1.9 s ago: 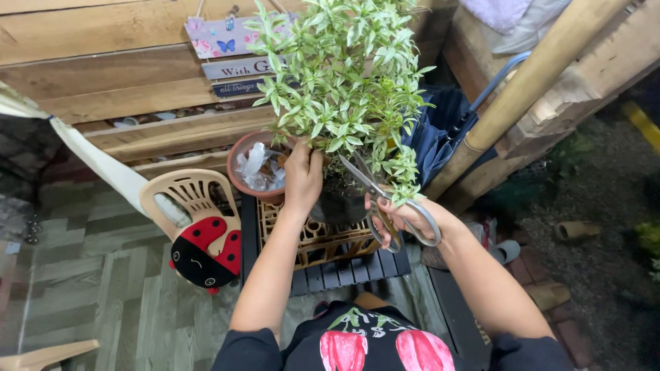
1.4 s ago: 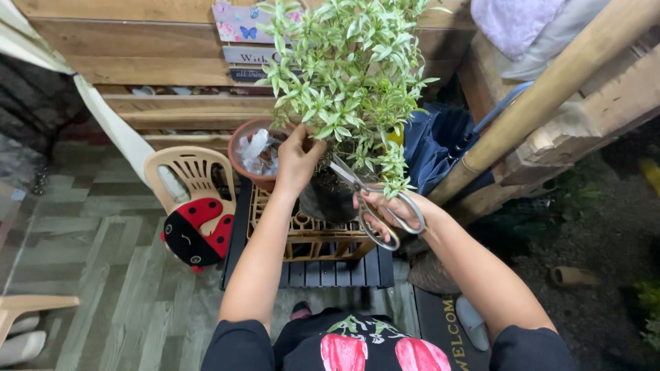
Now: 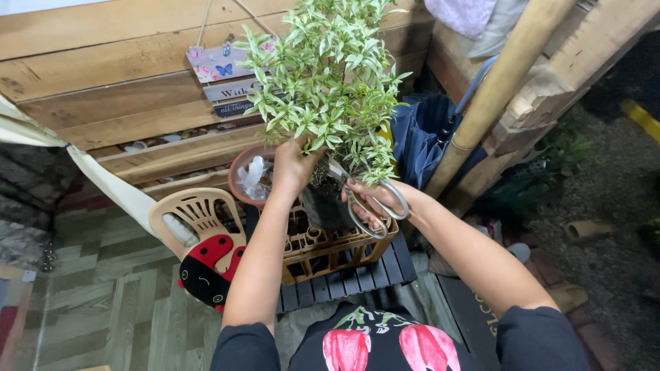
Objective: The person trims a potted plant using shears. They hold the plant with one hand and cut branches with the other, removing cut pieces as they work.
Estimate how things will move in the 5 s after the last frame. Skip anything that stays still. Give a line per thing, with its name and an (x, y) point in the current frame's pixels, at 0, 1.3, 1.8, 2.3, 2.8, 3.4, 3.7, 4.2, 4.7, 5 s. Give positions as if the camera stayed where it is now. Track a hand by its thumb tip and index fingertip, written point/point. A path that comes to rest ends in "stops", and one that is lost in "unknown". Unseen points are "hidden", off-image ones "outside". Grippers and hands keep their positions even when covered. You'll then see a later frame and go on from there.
large metal shears: (361, 192) (366, 223) (361, 219) (352, 219) (349, 220) (377, 207) (381, 206) (364, 228) (369, 232) (375, 217)
left hand: (323, 152)/(314, 135) (313, 168)/(307, 166) (313, 181)/(308, 174) (299, 176)/(297, 170) (306, 175)/(302, 173) (307, 175)/(306, 175) (304, 173)/(305, 174) (325, 181)/(329, 171) (337, 182)/(335, 176) (317, 174)/(317, 165)
right hand: (349, 181)/(346, 200) (356, 236)/(356, 233) (349, 226)/(350, 227) (337, 223)/(339, 227) (332, 226)/(337, 229) (364, 206)/(363, 210) (370, 204)/(367, 209) (347, 234)/(352, 235) (357, 240)/(360, 241) (364, 225)/(366, 227)

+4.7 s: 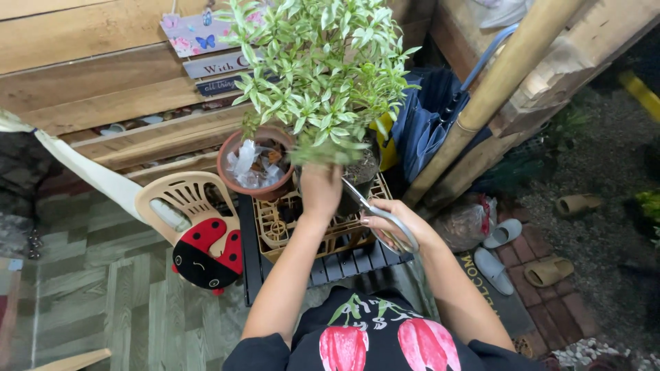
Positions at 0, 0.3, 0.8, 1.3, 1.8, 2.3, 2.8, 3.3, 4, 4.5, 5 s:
large metal shears: (375, 213) (382, 199) (361, 183) (365, 180) (354, 172) (353, 170) (358, 178) (375, 179) (373, 171) (385, 171) (396, 181)
left hand: (342, 161)/(339, 155) (319, 153)/(320, 143) (325, 152)/(315, 140) (312, 147)/(312, 145) (307, 146)/(303, 138) (310, 148)/(311, 143) (318, 134)/(311, 129) (323, 141)/(313, 129) (342, 147)/(335, 137) (345, 153)/(338, 141) (354, 173)/(336, 140)
right hand: (363, 222)/(366, 223) (371, 206)/(373, 208) (345, 189)/(350, 188) (350, 189)/(353, 188) (340, 175)/(341, 178) (340, 173)/(343, 178) (342, 183)/(347, 188) (359, 188)/(360, 184) (357, 172)/(354, 151) (381, 172)/(382, 153) (374, 175)/(376, 155)

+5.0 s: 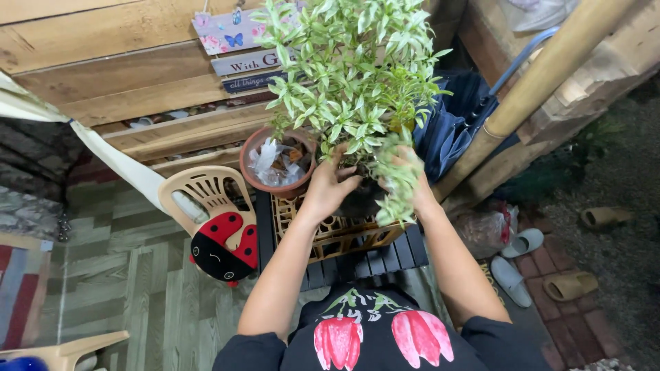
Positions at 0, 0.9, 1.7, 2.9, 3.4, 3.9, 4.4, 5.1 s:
large metal shears: (402, 187) (421, 204) (429, 214) (428, 188) (426, 192) (425, 198) (429, 233) (396, 222)
left hand: (359, 178)/(343, 145) (389, 181)/(391, 150) (402, 174)/(400, 164) (376, 152)/(376, 147) (388, 160)/(388, 152) (358, 149)/(356, 149) (394, 178)/(385, 154) (357, 156)/(357, 146)
right hand: (380, 181)/(382, 161) (397, 188)/(391, 181) (403, 190)/(407, 170) (434, 198)/(437, 182) (447, 203)/(434, 184) (419, 210)/(430, 190) (411, 250)/(410, 234) (390, 234)/(380, 232)

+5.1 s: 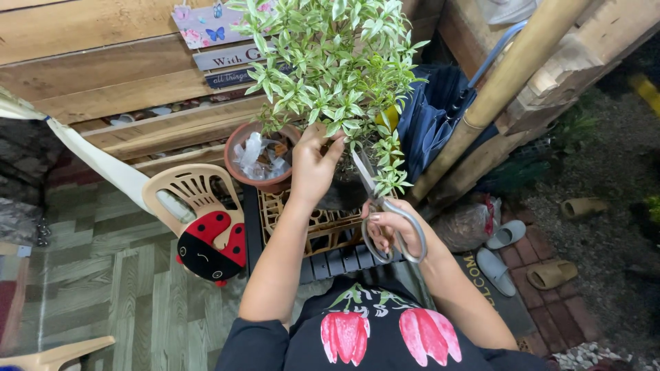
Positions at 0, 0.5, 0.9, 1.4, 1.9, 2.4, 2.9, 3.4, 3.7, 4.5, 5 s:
large metal shears: (381, 205) (380, 202) (378, 203) (378, 200) (380, 201) (402, 208) (452, 219) (429, 204) (416, 190) (356, 191) (353, 190)
left hand: (342, 141)/(341, 132) (349, 149)/(348, 140) (346, 145)/(342, 139) (341, 142)/(336, 139) (345, 147)/(343, 142) (344, 145)/(346, 141) (373, 176)/(385, 169) (383, 193)/(401, 175) (372, 181)/(380, 168) (308, 150)/(308, 147) (328, 133)/(322, 120)
right hand: (375, 217)/(366, 216) (379, 206)/(367, 211) (378, 205)/(365, 213) (381, 202)/(365, 213) (379, 205)/(365, 214) (393, 229)/(387, 225) (452, 228)/(461, 209) (443, 212)/(437, 191) (433, 197)/(424, 178) (366, 196)/(362, 180) (352, 202)/(357, 185)

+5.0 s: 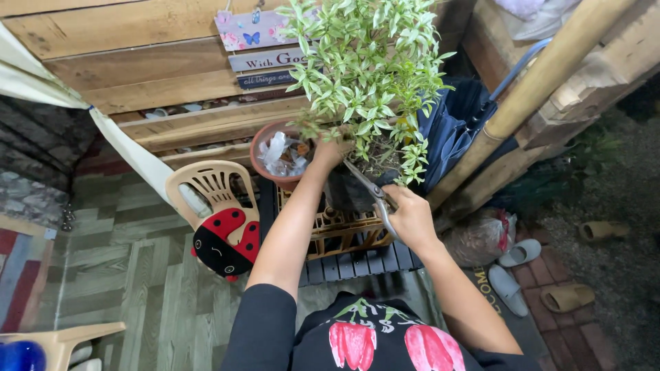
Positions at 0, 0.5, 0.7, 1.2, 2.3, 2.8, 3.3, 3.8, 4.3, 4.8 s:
large metal shears: (377, 194) (383, 209) (376, 209) (383, 206) (450, 197) (450, 196) (447, 196) (438, 199) (407, 224) (394, 207)
left hand: (351, 141)/(346, 127) (323, 156)/(325, 146) (348, 158)/(342, 150) (335, 148)/(332, 145) (411, 167)/(408, 163) (405, 165)/(403, 161) (406, 167)/(403, 162) (401, 167)/(397, 164) (326, 148)/(323, 148) (339, 153)/(346, 142)
right hand: (376, 206)/(382, 190) (369, 222)/(370, 217) (365, 220)/(365, 216) (372, 216)/(371, 213) (467, 210)/(461, 194) (469, 207)/(463, 192) (465, 206)/(459, 192) (458, 209)/(450, 196) (406, 242)/(406, 221) (382, 222)/(388, 213)

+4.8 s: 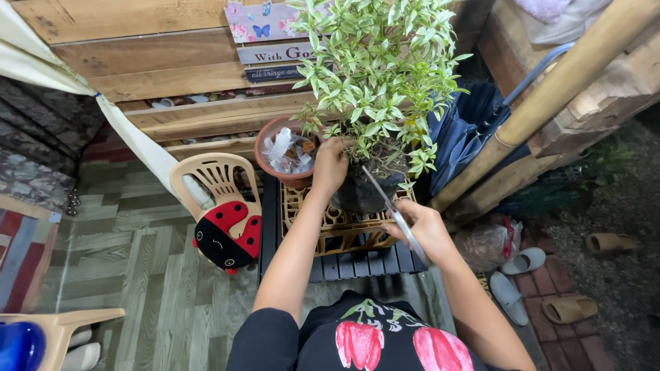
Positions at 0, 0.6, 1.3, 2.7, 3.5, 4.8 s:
large metal shears: (396, 213) (388, 187) (377, 194) (376, 211) (386, 207) (427, 157)
left hand: (342, 153)/(351, 143) (343, 149)/(342, 141) (343, 150)/(344, 142) (348, 165)/(343, 155) (350, 143)/(348, 141) (321, 110)/(310, 96)
right hand: (383, 228)/(389, 219) (374, 193)/(375, 191) (366, 206)/(364, 202) (363, 223)/(361, 218) (373, 218)/(375, 218) (425, 163)/(409, 167)

